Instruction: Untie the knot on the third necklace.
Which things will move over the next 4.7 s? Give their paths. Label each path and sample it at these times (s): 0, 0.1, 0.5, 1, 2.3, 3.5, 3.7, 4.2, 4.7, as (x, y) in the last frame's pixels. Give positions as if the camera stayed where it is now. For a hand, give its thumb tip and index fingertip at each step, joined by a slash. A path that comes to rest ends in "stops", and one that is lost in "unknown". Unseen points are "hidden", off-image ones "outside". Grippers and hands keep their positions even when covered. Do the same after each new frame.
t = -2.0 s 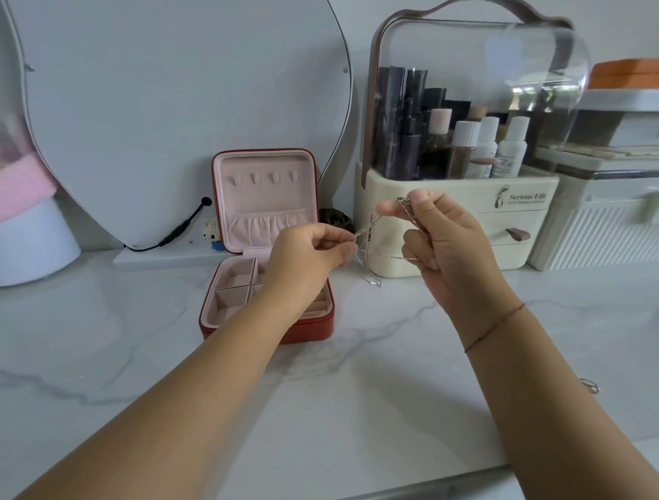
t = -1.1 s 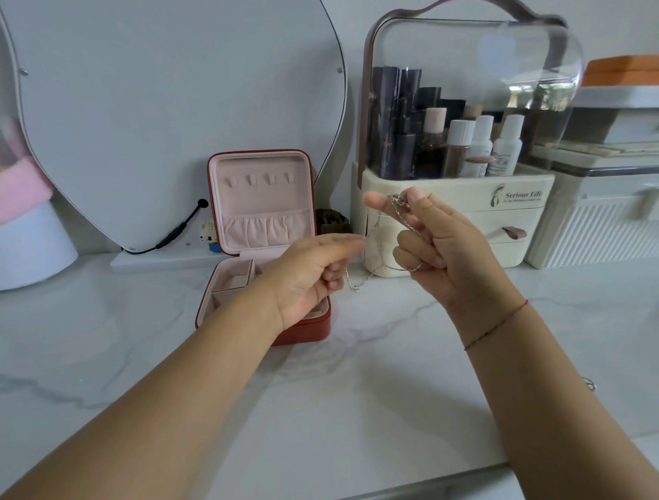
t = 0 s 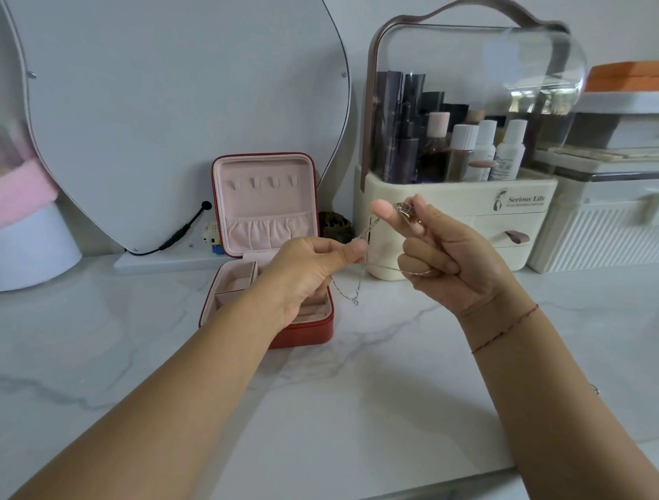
tangled silver chain necklace: (371, 235) (371, 234) (375, 222) (376, 229) (381, 239) (378, 234) (376, 232) (369, 237) (362, 246)
left hand: (374, 242)/(366, 262) (372, 238)/(359, 259) (359, 231)/(348, 254) (350, 248)/(347, 246) (338, 238)/(340, 234) (361, 250)/(360, 240) (354, 238)/(356, 236) (345, 233)/(353, 252) (334, 224)/(336, 232)
right hand: (414, 200)/(415, 220) (416, 198)/(412, 214) (419, 196)/(420, 211) (420, 199)/(422, 208) (424, 200)/(431, 215) (419, 200)/(424, 213) (421, 200)/(426, 215) (422, 205)/(426, 215) (404, 236)/(404, 243)

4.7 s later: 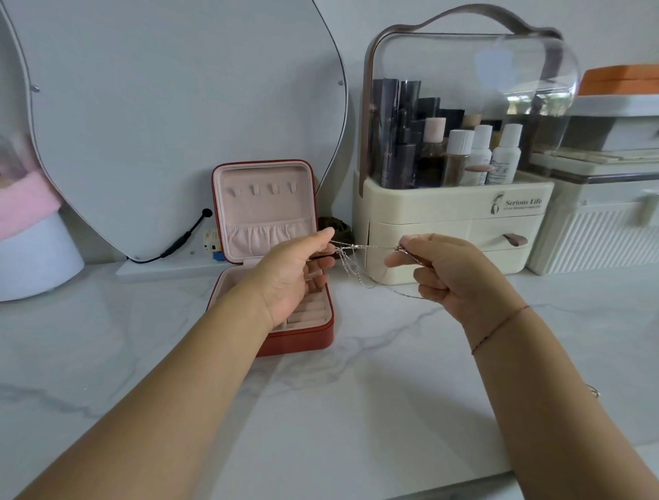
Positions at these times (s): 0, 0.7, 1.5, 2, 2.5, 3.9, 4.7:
tangled silver chain necklace: (360, 252) (370, 261) (366, 268) (373, 277) (358, 285) (372, 220) (377, 222)
left hand: (333, 230)/(335, 238) (314, 223)/(312, 242) (344, 252)/(341, 257) (363, 264)/(365, 272) (358, 244)/(365, 252) (328, 250)/(336, 244) (348, 244)/(365, 262)
right hand: (403, 241)/(403, 248) (408, 230)/(417, 244) (393, 239)/(394, 240) (383, 239)/(381, 238) (356, 253)/(357, 242) (407, 188)/(395, 175) (423, 178)/(422, 162)

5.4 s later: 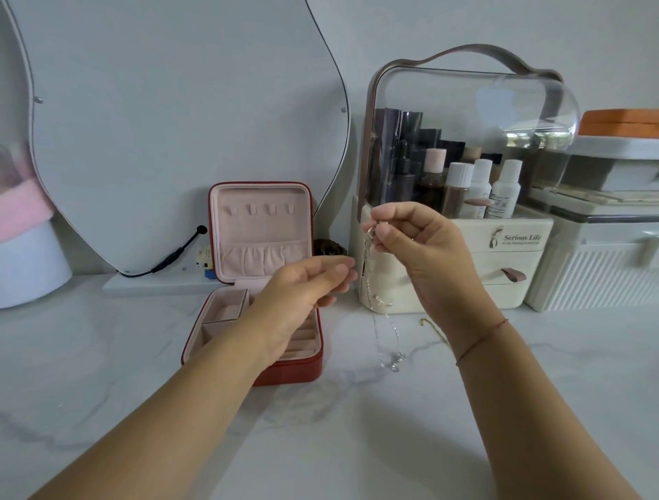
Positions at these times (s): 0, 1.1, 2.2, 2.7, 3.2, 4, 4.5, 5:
tangled silver chain necklace: (375, 294) (339, 312) (361, 253) (347, 303) (346, 321) (350, 311) (361, 366) (371, 358)
left hand: (346, 269)/(357, 266) (333, 248)/(330, 274) (289, 236)/(286, 256) (351, 263)/(354, 248) (352, 267)/(349, 270) (335, 263)/(349, 261) (369, 353)/(369, 331) (377, 392)/(369, 379)
right hand: (378, 228)/(375, 214) (354, 255)/(347, 261) (429, 211)/(415, 215) (356, 238)/(347, 245) (332, 257)/(337, 261) (356, 245)/(349, 250) (356, 279)/(353, 277) (359, 277)/(354, 279)

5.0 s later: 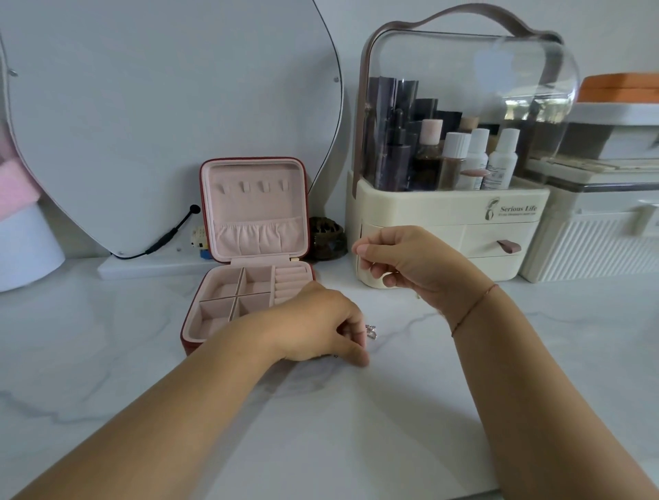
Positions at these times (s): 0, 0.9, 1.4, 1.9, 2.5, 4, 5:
tangled silver chain necklace: (369, 330) (332, 298) (348, 289) (347, 289) (325, 291) (346, 236) (378, 263)
left hand: (375, 361)/(367, 349) (338, 228)/(335, 236) (350, 257)/(348, 252) (347, 248)/(351, 247) (337, 239)/(345, 249) (294, 214)/(306, 223) (357, 253)/(360, 239)
right hand: (355, 251)/(351, 254) (321, 255)/(320, 257) (344, 223)/(327, 236) (344, 236)/(336, 234) (340, 233)/(337, 229) (403, 211)/(398, 219) (367, 199)/(359, 207)

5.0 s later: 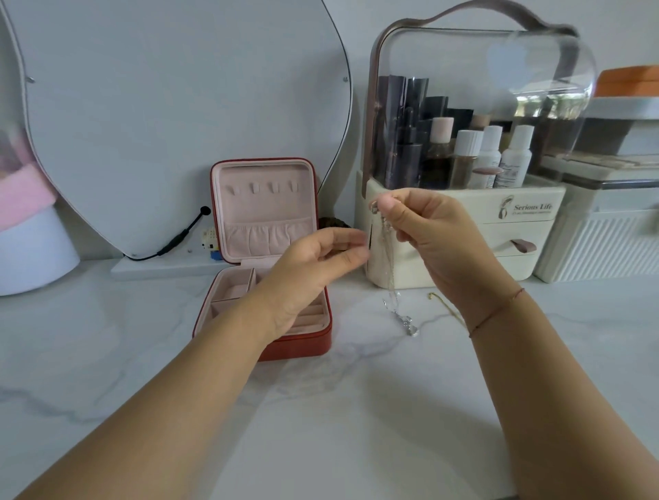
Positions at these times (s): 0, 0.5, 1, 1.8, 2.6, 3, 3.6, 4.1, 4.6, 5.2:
tangled silver chain necklace: (389, 263) (357, 290) (347, 293) (357, 286) (350, 234) (356, 238) (374, 280) (358, 289) (352, 285) (350, 287)
left hand: (368, 253)/(371, 239) (355, 237)/(363, 240) (355, 243)/(359, 254) (338, 234)/(345, 239) (280, 192)/(284, 205) (303, 216)/(298, 224) (370, 249)/(364, 236) (358, 248)/(363, 244) (340, 233)/(347, 233) (331, 227)/(334, 228)
right hand: (378, 199)/(370, 207) (351, 226)/(346, 231) (348, 234)/(344, 241) (357, 225)/(354, 235) (403, 209)/(406, 217) (430, 189)/(423, 194) (368, 213)/(367, 223) (357, 227)/(351, 239) (358, 236)/(349, 233) (348, 221)/(359, 254)

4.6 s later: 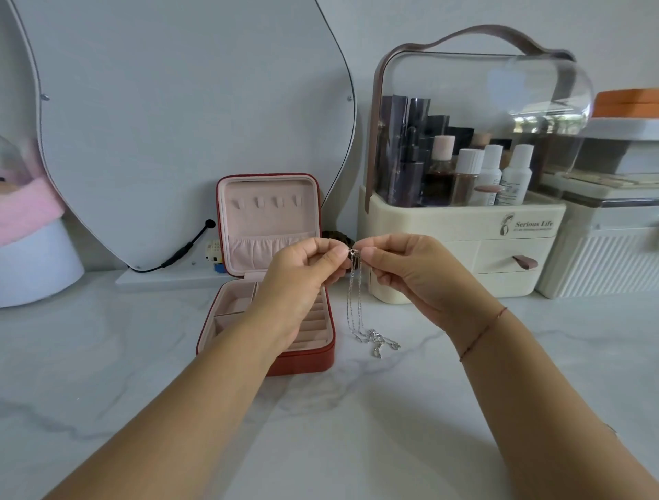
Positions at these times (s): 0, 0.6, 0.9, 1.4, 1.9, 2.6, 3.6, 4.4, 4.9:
left hand: (344, 249)/(351, 249) (335, 242)/(338, 244) (338, 241)/(342, 244) (348, 251)/(348, 239) (351, 254)/(341, 249) (367, 267)/(363, 261) (354, 261)/(362, 279) (365, 255)/(355, 270) (343, 266)/(352, 273)
right hand: (361, 252)/(353, 249) (352, 237)/(363, 270) (339, 256)/(347, 277) (350, 255)/(352, 255) (346, 267)/(338, 262) (356, 249)/(358, 253) (356, 244)/(353, 252) (354, 246)/(355, 256) (345, 244)/(346, 253)

